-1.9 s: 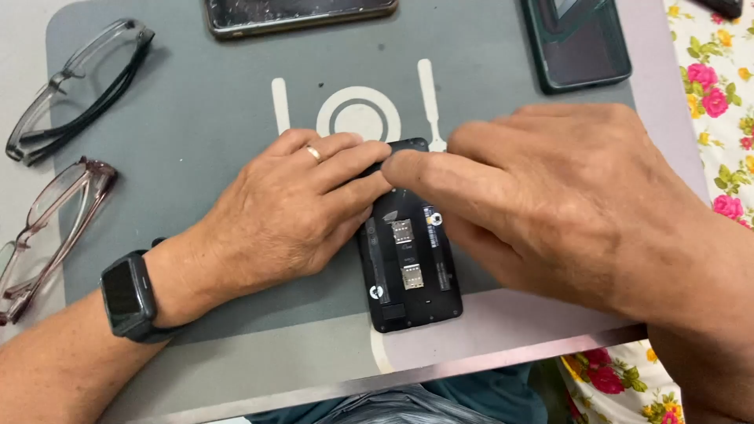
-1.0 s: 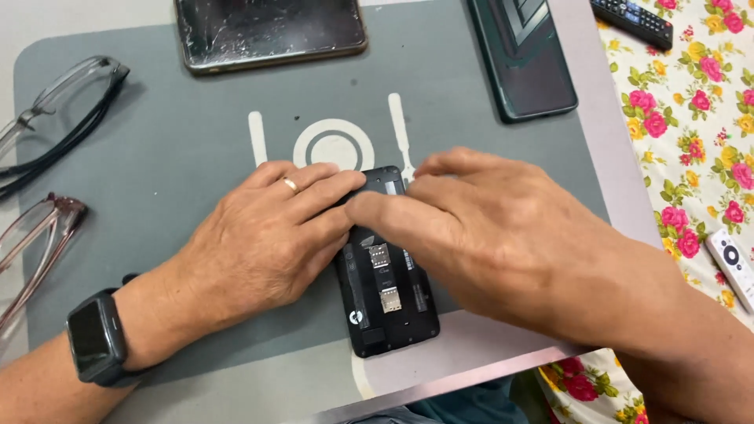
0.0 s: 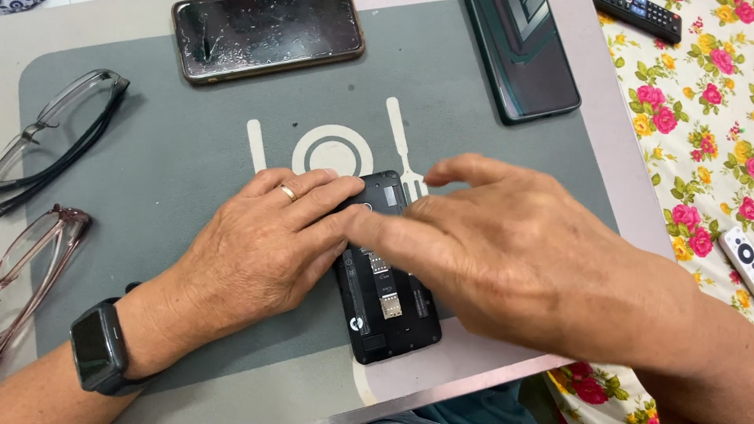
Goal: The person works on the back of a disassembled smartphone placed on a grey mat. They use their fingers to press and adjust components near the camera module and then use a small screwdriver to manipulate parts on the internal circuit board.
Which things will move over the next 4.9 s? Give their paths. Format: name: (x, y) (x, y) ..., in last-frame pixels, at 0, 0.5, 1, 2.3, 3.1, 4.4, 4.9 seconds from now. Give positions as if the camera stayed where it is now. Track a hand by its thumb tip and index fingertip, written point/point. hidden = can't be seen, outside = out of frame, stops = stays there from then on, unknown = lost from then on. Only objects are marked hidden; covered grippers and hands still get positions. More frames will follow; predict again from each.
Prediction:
right hand: (452, 210)/(354, 224) (427, 176)/(394, 204) (419, 213)/(444, 241) (450, 206)/(374, 230) (418, 207)/(423, 240) (416, 190)/(380, 210) (401, 243)/(329, 247)

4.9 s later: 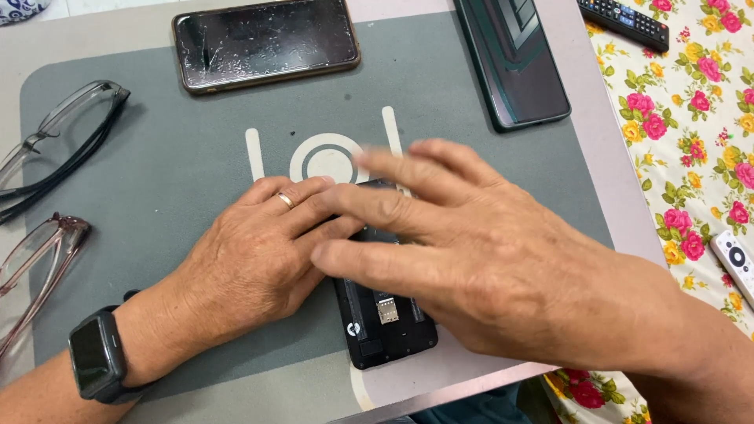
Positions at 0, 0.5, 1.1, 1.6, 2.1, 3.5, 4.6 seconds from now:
right hand: (395, 249)/(325, 253) (414, 196)/(364, 192) (431, 234)/(376, 240) (427, 246)/(385, 236) (412, 186)/(367, 197) (426, 263)/(391, 283) (415, 258)/(337, 259)

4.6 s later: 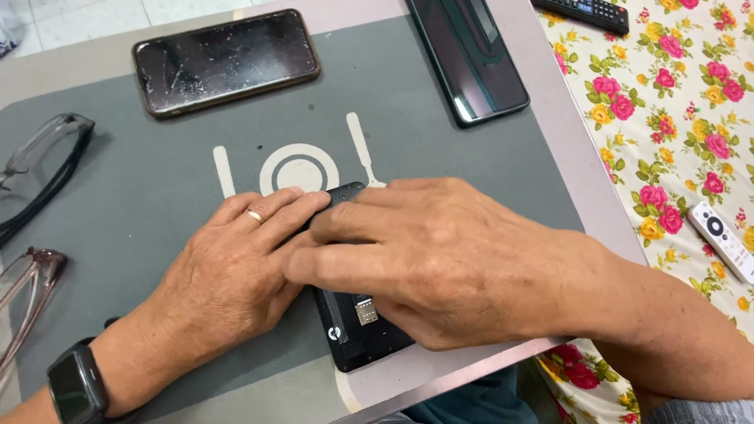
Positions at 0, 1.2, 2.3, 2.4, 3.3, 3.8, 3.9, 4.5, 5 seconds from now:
right hand: (375, 260)/(294, 268) (352, 208)/(346, 206) (355, 243)/(330, 225) (361, 197)/(371, 225) (373, 234)/(303, 254) (352, 209)/(333, 225) (363, 223)/(304, 236) (368, 209)/(369, 239) (377, 225)/(328, 233)

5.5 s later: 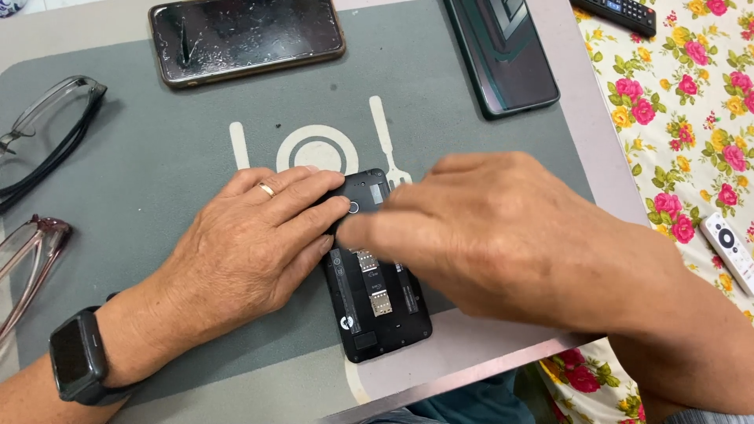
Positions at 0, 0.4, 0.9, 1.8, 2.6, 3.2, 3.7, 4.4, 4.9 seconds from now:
left hand: (327, 233)/(343, 203) (326, 237)/(342, 202) (325, 233)/(339, 208) (329, 231)/(345, 205) (347, 262)/(353, 190) (337, 233)/(355, 185) (331, 244)/(346, 207) (333, 245)/(344, 203) (333, 242)/(342, 198)
right hand: (415, 210)/(363, 239) (389, 188)/(372, 206) (419, 213)/(353, 227) (417, 229)/(355, 241) (418, 234)/(365, 254) (397, 233)/(341, 243) (404, 190)/(381, 200) (401, 204)/(368, 209) (450, 225)/(343, 247)

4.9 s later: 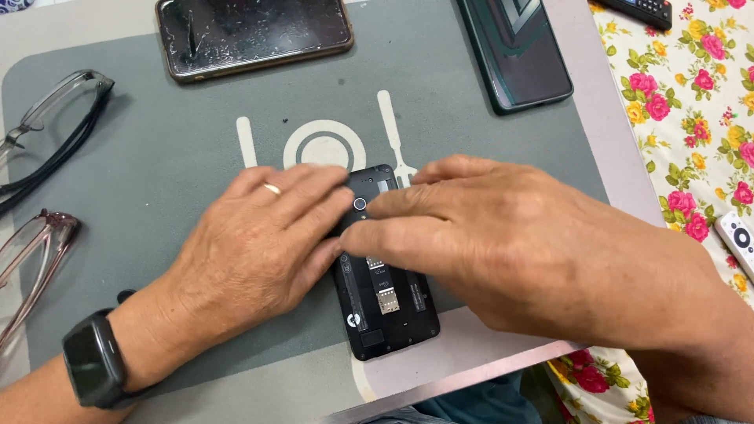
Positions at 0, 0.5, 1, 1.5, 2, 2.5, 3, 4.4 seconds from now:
left hand: (339, 238)/(348, 194) (333, 216)/(273, 216) (312, 209)/(301, 170) (322, 214)/(325, 174) (317, 219)/(315, 184) stops
right hand: (459, 222)/(350, 244) (410, 209)/(366, 221) (438, 217)/(378, 203) (414, 183)/(392, 199) (410, 208)/(359, 215) (402, 243)/(348, 253) (391, 212)/(364, 227) (389, 184)/(363, 199)

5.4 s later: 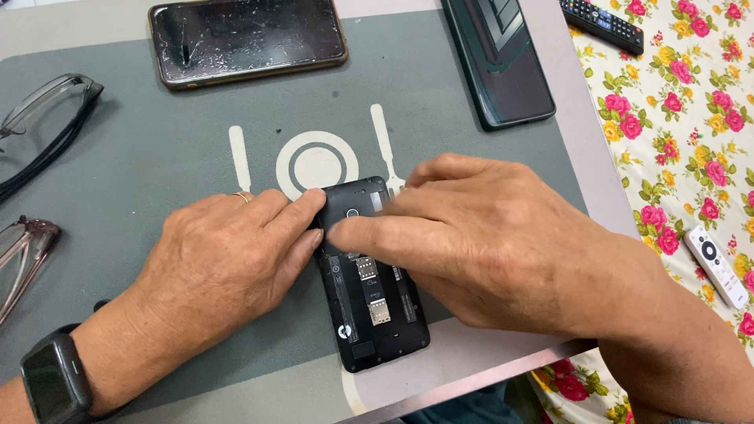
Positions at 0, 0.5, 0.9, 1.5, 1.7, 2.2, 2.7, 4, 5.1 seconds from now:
right hand: (407, 215)/(346, 233) (397, 234)/(338, 247) (407, 225)/(343, 233) (410, 215)/(373, 219) (419, 223)/(372, 220) (410, 213)/(364, 218) (396, 214)/(352, 220) (377, 221)/(431, 241) (396, 203)/(397, 236)

